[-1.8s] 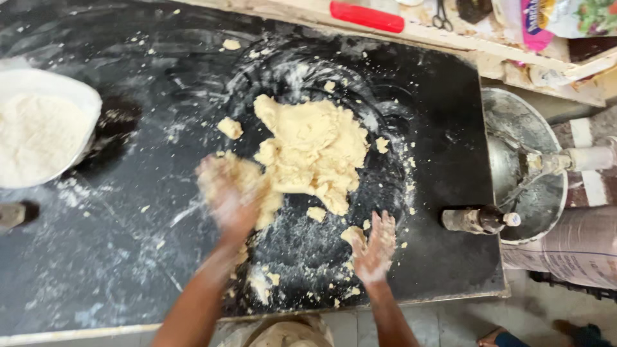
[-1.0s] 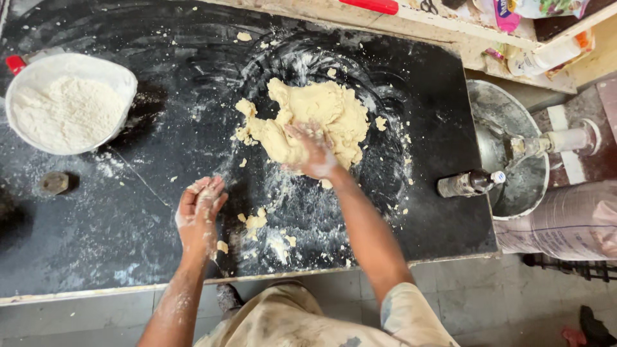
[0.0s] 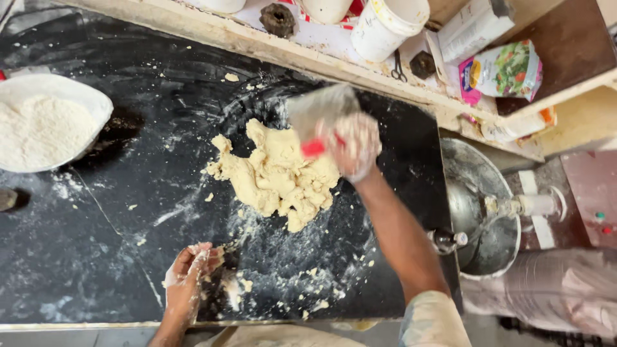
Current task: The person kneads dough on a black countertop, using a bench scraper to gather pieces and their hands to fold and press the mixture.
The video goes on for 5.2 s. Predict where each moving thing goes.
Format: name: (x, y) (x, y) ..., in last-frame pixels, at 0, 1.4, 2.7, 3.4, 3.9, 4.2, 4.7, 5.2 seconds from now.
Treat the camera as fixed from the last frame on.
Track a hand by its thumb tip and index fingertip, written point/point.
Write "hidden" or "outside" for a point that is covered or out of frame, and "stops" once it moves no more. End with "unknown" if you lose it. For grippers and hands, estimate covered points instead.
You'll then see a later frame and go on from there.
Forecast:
metal bench scraper with red handle: (323, 118) (230, 224) (308, 250) (299, 239) (318, 235) (323, 228) (313, 192) (283, 192)
left hand: (204, 253)/(209, 247) (69, 296)/(83, 290) (186, 280)/(184, 257) (190, 250)/(197, 239) (215, 214)/(187, 192) (256, 249)/(229, 195) (253, 195)/(268, 176) (241, 150)/(263, 148)
right hand: (323, 133)/(327, 135) (242, 252)/(231, 233) (322, 278)/(296, 266) (313, 253)/(301, 240) (332, 247)/(330, 237) (326, 228)/(326, 224) (310, 198)/(318, 201) (280, 206)/(287, 201)

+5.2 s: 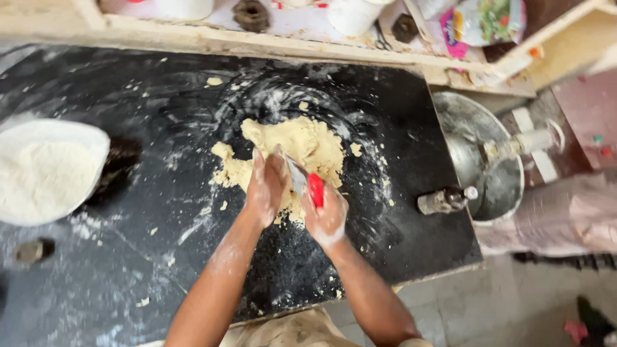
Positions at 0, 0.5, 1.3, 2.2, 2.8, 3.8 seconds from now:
metal bench scraper with red handle: (304, 181) (289, 228) (308, 243) (326, 209) (310, 236) (301, 232)
left hand: (254, 148)/(272, 143) (236, 146)/(244, 136) (206, 186)/(232, 143) (298, 187)/(270, 153) (296, 212)/(325, 210) (293, 267)/(308, 228)
right hand: (300, 195)/(305, 189) (298, 238)/(299, 225) (317, 244)/(320, 239) (325, 219)/(326, 218) (313, 230)/(314, 212) (317, 239)/(306, 225)

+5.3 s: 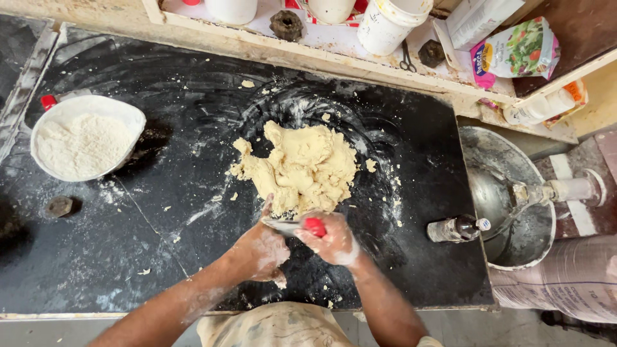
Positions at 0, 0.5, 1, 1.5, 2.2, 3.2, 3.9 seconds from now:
metal bench scraper with red handle: (294, 227) (340, 190) (298, 227) (301, 229) (266, 230) (287, 231) (267, 198)
left hand: (283, 282)/(270, 256) (291, 280)/(284, 200) (279, 306)/(315, 255) (280, 291)/(258, 200) (229, 189)/(255, 167) (282, 237)/(278, 233) (264, 212)/(257, 209)
right hand: (300, 228)/(298, 219) (336, 197)/(338, 194) (306, 223)/(303, 207) (304, 223)/(306, 205) (278, 238)/(281, 227) (286, 170)/(282, 164) (295, 182)/(308, 160)

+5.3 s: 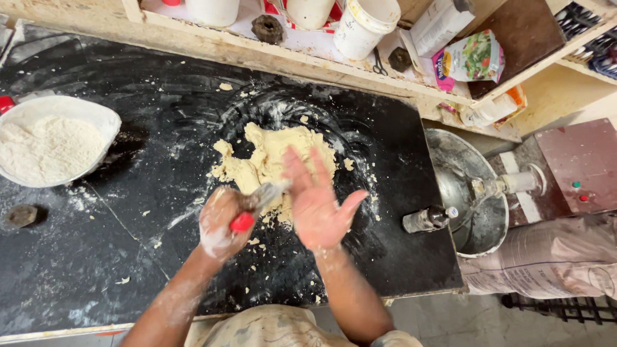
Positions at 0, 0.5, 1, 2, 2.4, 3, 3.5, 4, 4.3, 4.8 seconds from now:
metal bench scraper with red handle: (258, 204) (269, 200) (274, 246) (264, 217) (246, 195) (285, 207) (379, 238) (320, 164) (324, 135) (299, 133)
left hand: (261, 207)/(251, 211) (266, 203)/(260, 205) (279, 249)/(271, 247) (271, 222)/(255, 219) (247, 184)/(244, 184) (282, 211)/(283, 202) (302, 190)/(302, 161) (309, 185)/(302, 171) (305, 210)/(300, 182) (302, 211)/(303, 186)
right hand: (368, 191)/(310, 146) (358, 223)/(300, 182) (377, 204)/(319, 197) (341, 213)/(328, 204) (291, 207)/(286, 200) (291, 235)/(308, 204) (384, 233)/(396, 231) (324, 163)/(331, 148) (321, 118)/(328, 106) (290, 120)/(293, 105)

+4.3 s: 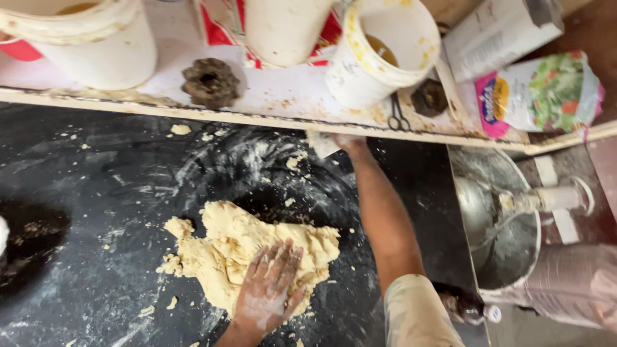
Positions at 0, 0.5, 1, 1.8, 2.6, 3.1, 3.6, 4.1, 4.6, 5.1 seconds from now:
pale yellow dough: (253, 260) (252, 256) (246, 255) (268, 248) (254, 291) (254, 291) (254, 291) (261, 252) (257, 304) outside
metal bench scraper with red handle: (324, 144) (293, 146) (204, 193) (271, 147) (287, 209) (194, 300) outside stops
left hand: (304, 284)/(296, 248) (300, 289)/(301, 258) (293, 289)/(295, 268) (204, 233)/(194, 212) (208, 315)/(210, 258) (121, 307)/(111, 283) (178, 267)/(160, 248) (250, 173)/(242, 169) (263, 195)/(248, 173) (237, 333)/(223, 301)
right hand: (319, 125)/(328, 107) (281, 135)/(283, 111) (203, 186)/(184, 166) (303, 150)/(287, 140) (293, 215)/(304, 202) (192, 322)/(209, 270) (321, 240)/(330, 227) (293, 187)/(278, 176) (265, 263)/(270, 214) outside/(254, 296)

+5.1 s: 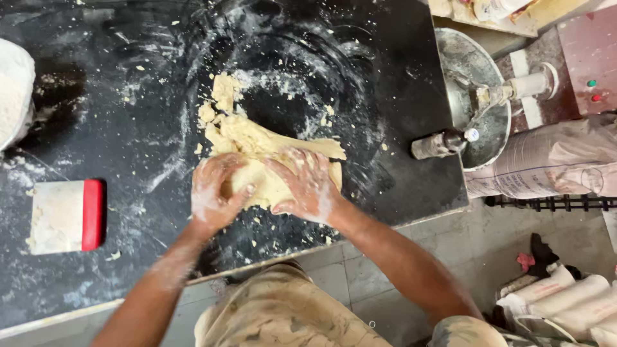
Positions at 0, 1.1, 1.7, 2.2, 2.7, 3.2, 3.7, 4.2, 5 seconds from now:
pale yellow dough: (265, 164) (268, 143) (279, 141) (288, 143) (280, 150) (275, 137) (286, 139) (287, 148) (248, 131)
left hand: (256, 185)/(240, 161) (281, 130)/(256, 99) (317, 114)/(303, 90) (295, 135)/(289, 122) (296, 204)/(297, 155) (327, 127)/(304, 105) (315, 147)/(306, 111) (231, 139)/(212, 113) (223, 65)/(169, 46)
right hand: (271, 214)/(267, 156) (269, 191)/(267, 133) (299, 138)/(307, 106) (315, 117)/(313, 116) (298, 233)/(315, 167) (311, 142)/(312, 116) (329, 157)/(323, 122) (249, 120)/(255, 89) (213, 116)/(191, 76)

